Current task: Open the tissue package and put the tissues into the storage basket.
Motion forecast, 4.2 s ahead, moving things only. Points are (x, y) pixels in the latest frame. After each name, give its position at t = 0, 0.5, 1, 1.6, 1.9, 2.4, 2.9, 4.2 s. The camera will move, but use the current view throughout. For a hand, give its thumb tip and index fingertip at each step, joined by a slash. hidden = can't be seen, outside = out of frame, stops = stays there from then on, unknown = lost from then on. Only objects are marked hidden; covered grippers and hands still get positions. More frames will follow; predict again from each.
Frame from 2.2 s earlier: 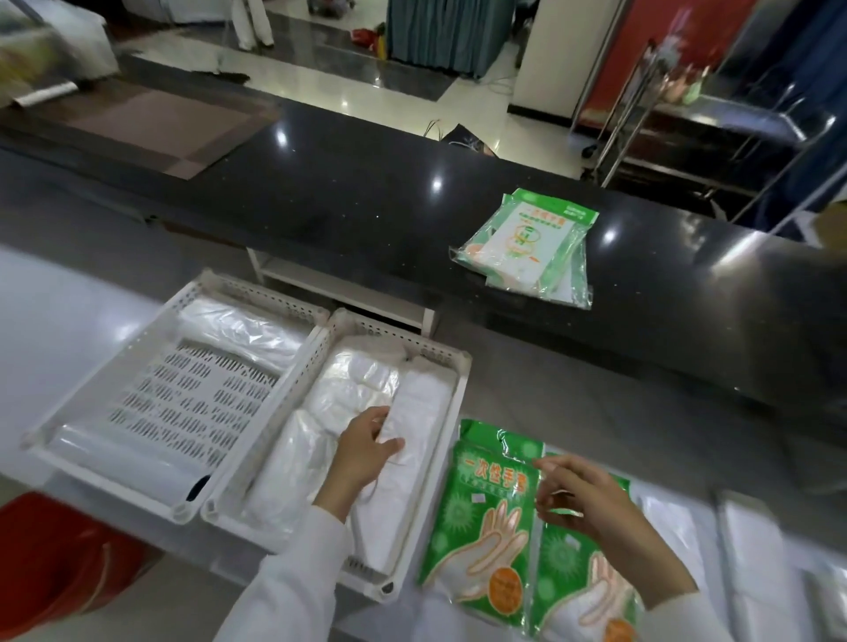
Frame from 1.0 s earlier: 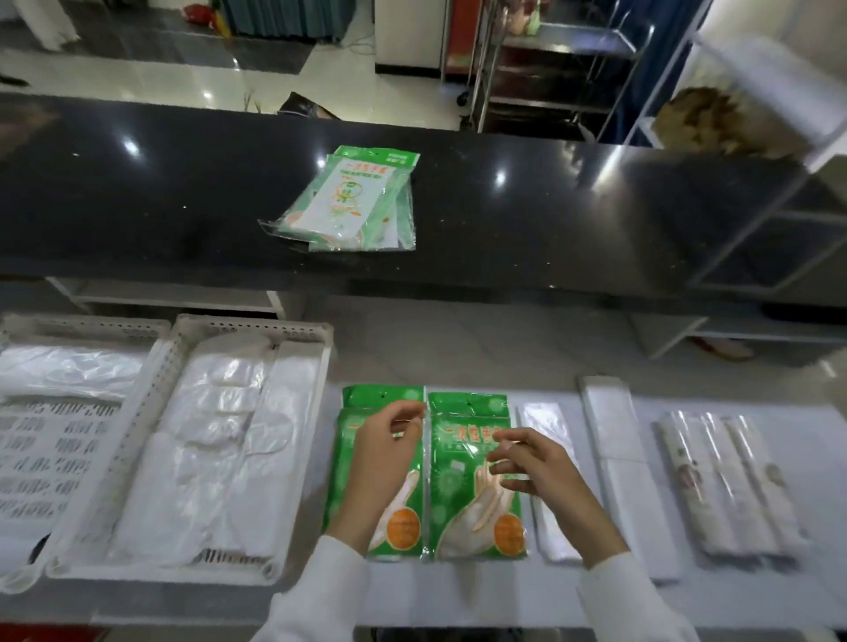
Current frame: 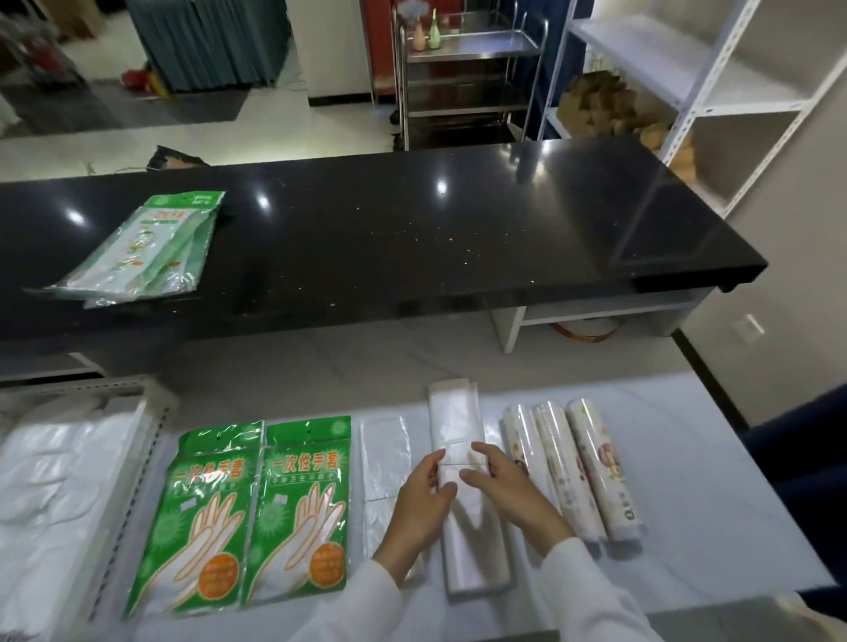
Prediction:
folded white plastic bag bundle: (466, 487) (458, 471) (387, 483) (319, 502) (319, 507) (320, 521) (331, 534) (232, 438)
left hand: (450, 486)/(447, 452) (435, 470)/(427, 441) (375, 466)/(367, 463) (269, 470)/(267, 476) (273, 478)/(266, 476) (249, 426)/(243, 432) (236, 419)/(232, 424) (78, 264)/(83, 265)
right hand: (460, 471)/(469, 442) (453, 467)/(451, 446) (376, 476)/(376, 442) (307, 496)/(323, 460) (311, 497)/(324, 459) (308, 523)/(314, 493) (332, 535)/(328, 526) (213, 434)/(235, 408)

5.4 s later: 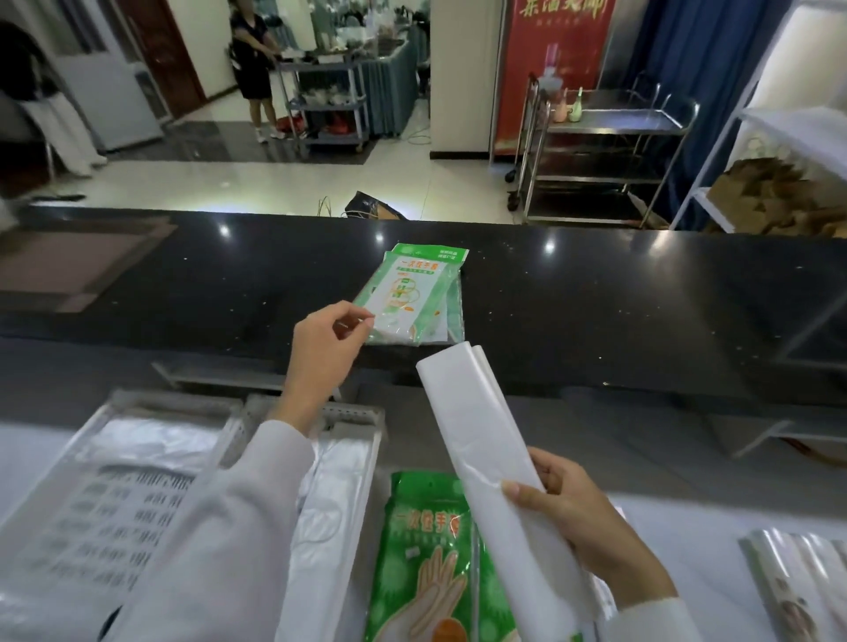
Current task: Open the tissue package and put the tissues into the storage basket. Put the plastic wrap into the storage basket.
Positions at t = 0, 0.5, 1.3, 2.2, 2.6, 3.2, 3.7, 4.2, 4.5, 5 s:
folded white plastic bag bundle: (506, 496) (426, 568) (318, 536) (340, 524) (330, 520) (332, 506) stops
plastic wrap roll: (790, 589) (790, 589) (790, 589) (790, 589) (790, 589) (790, 589) (790, 589) (790, 589) (790, 589) (800, 626)
left hand: (370, 323)/(371, 321) (346, 503)/(351, 503) (294, 512)/(291, 485) (331, 537)/(301, 481) (351, 540)/(344, 491) (495, 565)/(504, 542) (595, 602)/(610, 587) (741, 634)/(756, 619) (831, 630)/(815, 601) outside/(813, 598)
right hand: (501, 482)/(497, 454) (416, 571)/(418, 527) (315, 534)/(319, 513) (350, 508)/(339, 495) (411, 531)/(398, 517) (564, 569)/(550, 556) (690, 636)/(674, 617) outside/(840, 640) outside outside

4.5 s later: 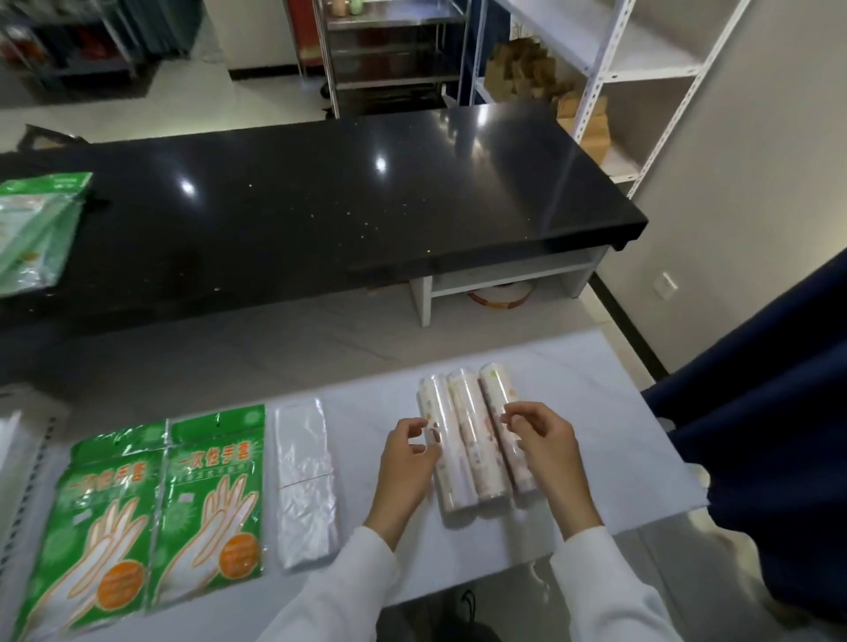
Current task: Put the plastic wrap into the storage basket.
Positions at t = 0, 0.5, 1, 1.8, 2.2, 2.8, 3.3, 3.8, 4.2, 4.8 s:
plastic wrap roll: (446, 442) (446, 441) (399, 455) outside outside outside outside outside outside outside
left hand: (439, 438)/(431, 421) (467, 434)/(441, 418) (406, 455)/(377, 436) outside outside outside outside outside outside outside
right hand: (514, 420)/(503, 413) (538, 409)/(530, 402) (502, 409)/(489, 409) outside outside outside outside outside outside outside

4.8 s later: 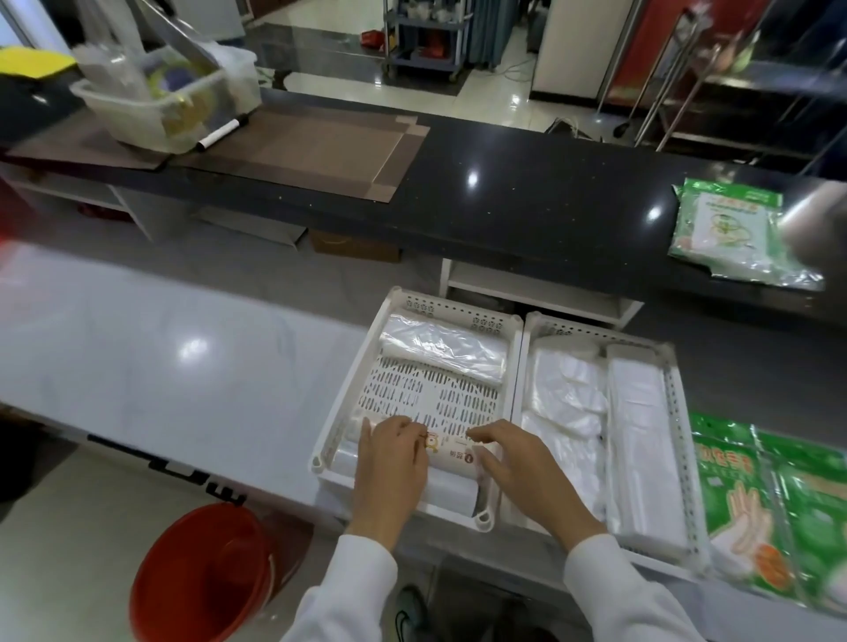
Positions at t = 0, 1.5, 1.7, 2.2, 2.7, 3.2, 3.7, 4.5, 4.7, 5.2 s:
plastic wrap roll: outside outside outside outside outside outside outside (690, 506) (626, 468) (496, 422)
left hand: (422, 436)/(427, 431) outside outside outside outside outside outside (675, 488)/(597, 452) (597, 444)/(532, 427) (433, 379)/(428, 382)
right hand: (474, 447)/(465, 433) outside outside outside outside outside outside (719, 555)/(729, 502) (675, 512)/(663, 465) (528, 451)/(519, 414)

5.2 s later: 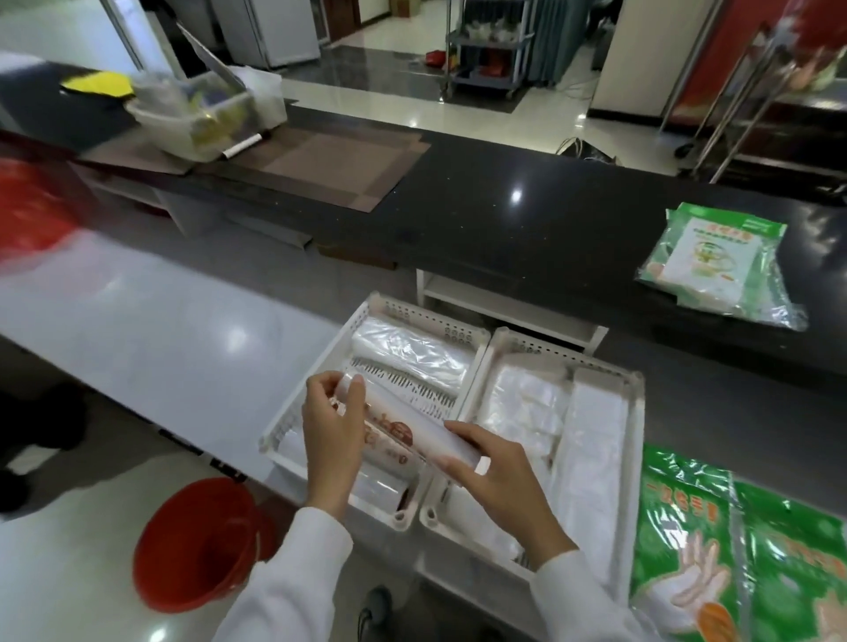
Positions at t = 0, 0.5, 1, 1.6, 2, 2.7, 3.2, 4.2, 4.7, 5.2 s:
plastic wrap roll: (381, 450) (381, 450) (381, 450) (358, 431) (360, 432) (372, 420) stops
plastic wrap roll: (408, 424) (372, 403) (377, 410) (382, 400) stops
left hand: (356, 376)/(351, 378) (336, 369)/(329, 353) (348, 388)/(343, 372) (330, 474)/(342, 404) (326, 482)/(342, 409) (337, 468)/(351, 400) (417, 436)/(425, 419) outside outside outside
right hand: (438, 456)/(444, 421) (393, 425)/(399, 394) (398, 425)/(400, 396) (397, 425)/(396, 399) (399, 435)/(402, 407) (405, 431)/(407, 406) (490, 459)/(482, 438) outside outside outside

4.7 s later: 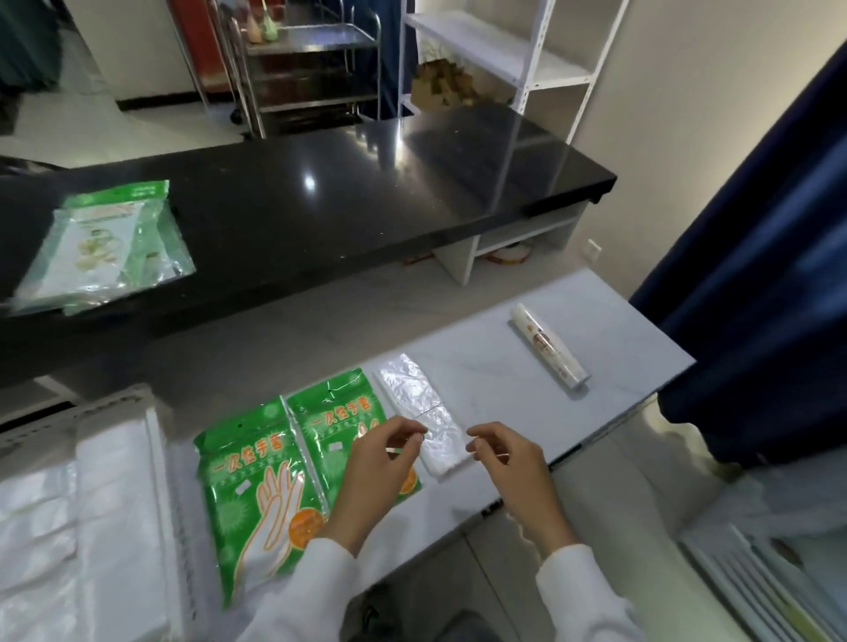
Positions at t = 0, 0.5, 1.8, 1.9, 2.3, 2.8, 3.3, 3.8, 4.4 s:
plastic wrap roll: (549, 347) (549, 347) (380, 405) (332, 431) (155, 523) outside outside outside outside
left hand: (418, 438)/(428, 435) (487, 383)/(497, 380) (389, 456)/(368, 423) (345, 478)/(312, 442) (167, 532)/(68, 524) outside outside outside outside
right hand: (477, 443)/(467, 436) (559, 378)/(552, 365) (399, 437)/(397, 412) (353, 469)/(355, 436) (198, 541)/(200, 500) (35, 569)/(37, 523) outside outside outside

